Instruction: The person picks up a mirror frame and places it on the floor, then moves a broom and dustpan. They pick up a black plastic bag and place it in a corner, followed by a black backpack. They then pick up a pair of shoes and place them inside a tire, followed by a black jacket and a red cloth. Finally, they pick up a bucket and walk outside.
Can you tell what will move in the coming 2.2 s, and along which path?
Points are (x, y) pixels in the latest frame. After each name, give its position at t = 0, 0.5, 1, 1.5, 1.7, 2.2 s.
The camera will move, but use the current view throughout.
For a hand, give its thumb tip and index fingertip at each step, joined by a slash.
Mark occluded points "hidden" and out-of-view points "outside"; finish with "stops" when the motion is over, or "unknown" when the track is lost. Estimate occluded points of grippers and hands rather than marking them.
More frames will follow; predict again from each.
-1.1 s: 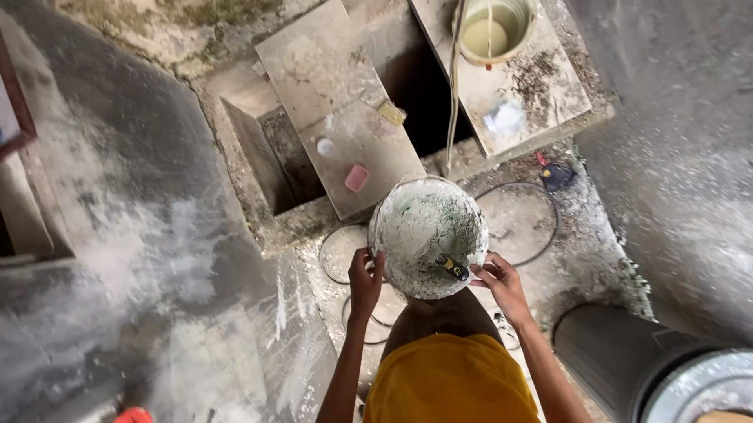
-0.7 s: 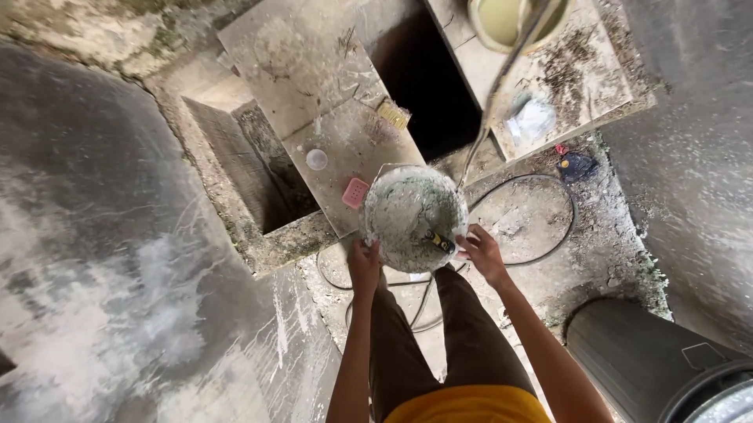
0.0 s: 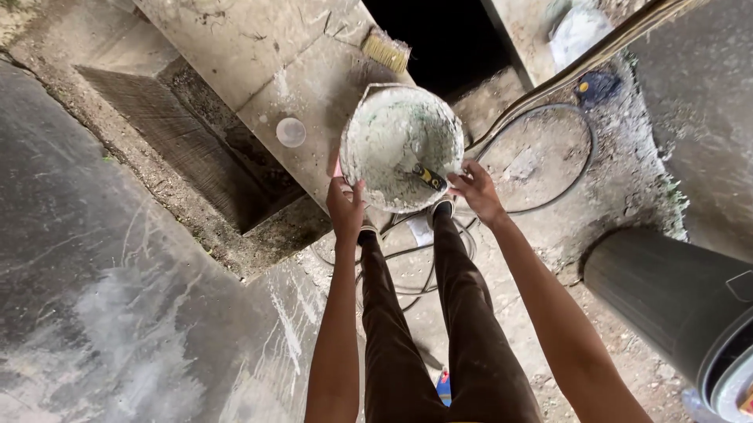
scraper with black and yellow handle: (424, 175) (405, 160) (410, 170) (394, 183) (387, 181) (386, 178)
left hand: (363, 181)/(351, 180) (347, 169)/(334, 161) (353, 169)/(341, 171) (353, 174)/(339, 169) (357, 171)/(348, 169) (354, 168)/(351, 170)
right hand: (451, 176)/(456, 167) (415, 182)/(418, 170) (420, 181)/(428, 179) (404, 190)/(411, 197) (392, 186)/(401, 190) (395, 177)/(402, 186)

